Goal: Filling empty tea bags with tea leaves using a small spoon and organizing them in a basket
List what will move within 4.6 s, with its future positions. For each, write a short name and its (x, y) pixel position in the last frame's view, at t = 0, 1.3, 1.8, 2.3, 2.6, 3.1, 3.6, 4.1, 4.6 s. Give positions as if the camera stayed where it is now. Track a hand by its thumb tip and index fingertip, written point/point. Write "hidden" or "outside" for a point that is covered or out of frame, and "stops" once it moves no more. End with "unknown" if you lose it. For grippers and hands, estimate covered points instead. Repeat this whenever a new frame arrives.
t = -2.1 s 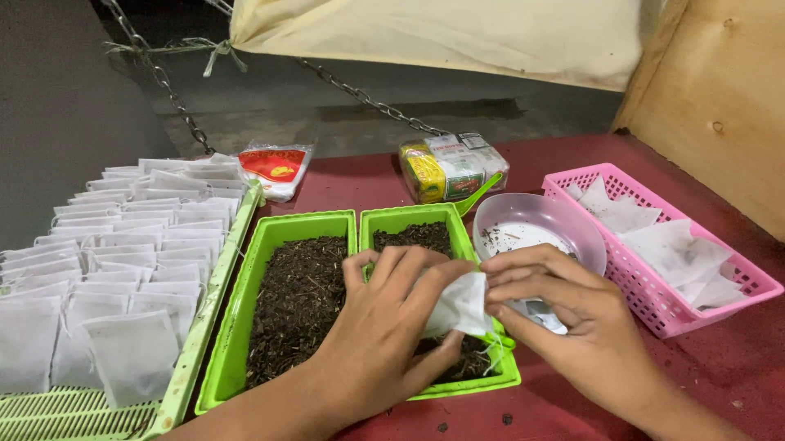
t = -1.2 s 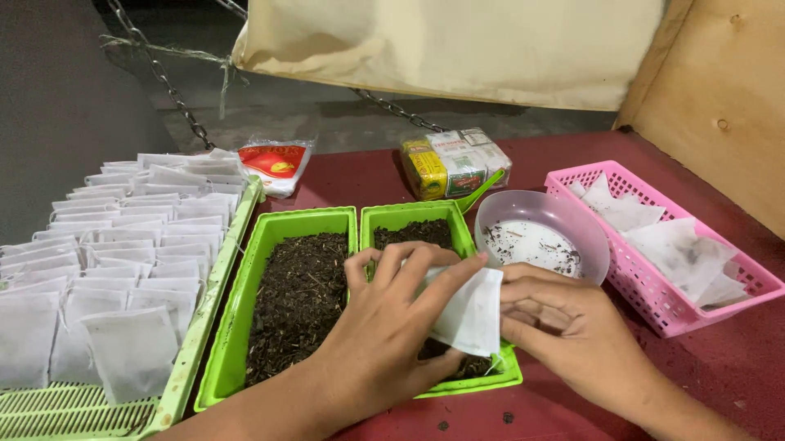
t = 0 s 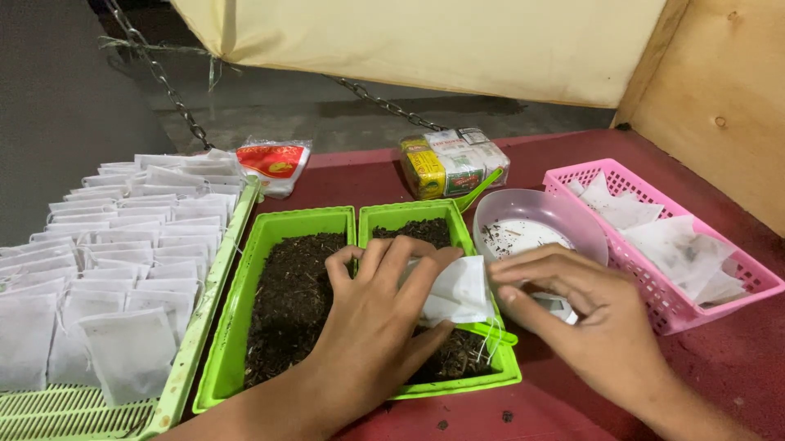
white drawstring tea bag: (456, 292) (459, 306) (456, 306) (448, 295) (446, 294) (442, 287) (399, 288) (392, 285) (390, 284)
left hand: (448, 325)/(458, 259) (472, 347)/(487, 262) (461, 341)/(471, 255) (447, 328)/(458, 246) (446, 326)/(457, 245) (434, 319)/(451, 233) (410, 313)/(407, 239) (400, 315)/(404, 237) (396, 313)/(399, 237)
right hand: (503, 295)/(492, 287) (485, 324)/(474, 320) (496, 305)/(493, 297) (495, 303)/(488, 298) (498, 300)/(493, 296) (496, 301)/(492, 299) (489, 306)/(484, 302) stops

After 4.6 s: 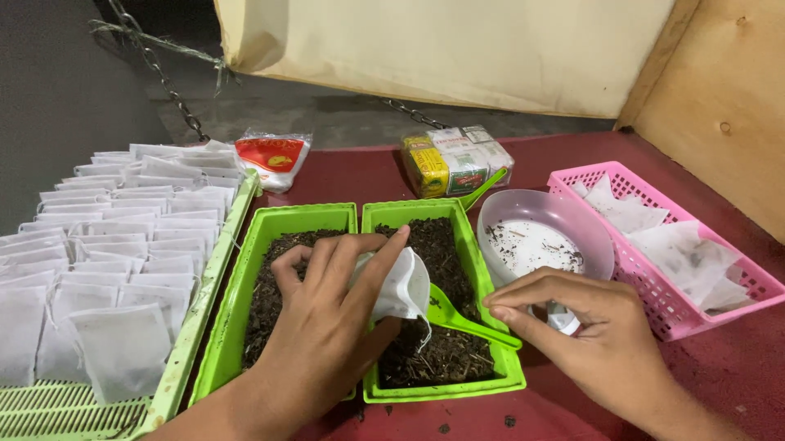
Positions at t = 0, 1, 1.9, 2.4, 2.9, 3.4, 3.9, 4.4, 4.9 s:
green plastic spoon: (461, 322) (467, 290) (455, 277) (455, 284) (452, 294) (456, 308) (457, 293) (465, 287) (463, 287)
left hand: (400, 314)/(407, 237) (391, 308)/(399, 229) (392, 310)/(401, 232) (390, 305)/(396, 228) (391, 313)/(397, 232) (386, 311)/(402, 246) (397, 324)/(404, 246) (389, 312)/(398, 247) (390, 299)/(393, 240)
right hand: (498, 313)/(492, 311) (502, 308)/(513, 303) (490, 308)/(491, 302) (495, 303)/(487, 292) (506, 299)/(485, 288) (499, 306)/(484, 298) (510, 288)/(492, 282) (518, 282)/(502, 280) (521, 278)/(505, 280)

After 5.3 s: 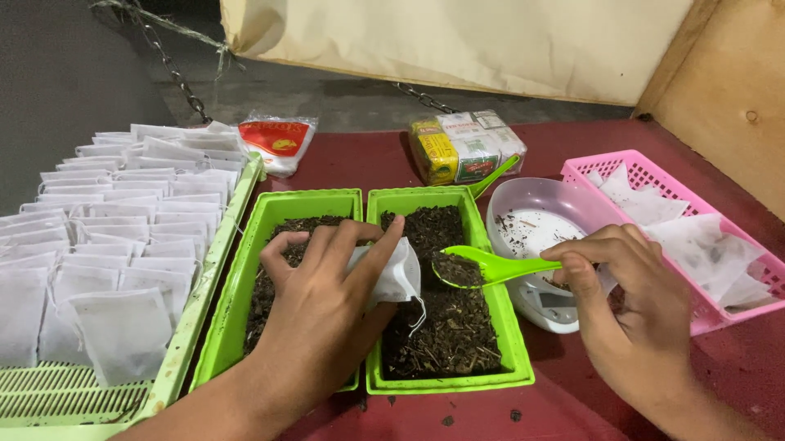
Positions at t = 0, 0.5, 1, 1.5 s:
white drawstring tea bag: (386, 272) (392, 282) (408, 304) (415, 308)
green plastic spoon: (493, 267) (491, 277) (469, 299) (451, 309)
left hand: (392, 295)/(403, 227) (389, 316)/(407, 239) (414, 336)/(430, 261) (429, 333)/(442, 262)
right hand: (569, 254)/(549, 259) (572, 259)/(550, 263) (521, 298)/(500, 284) (520, 362)/(498, 320)

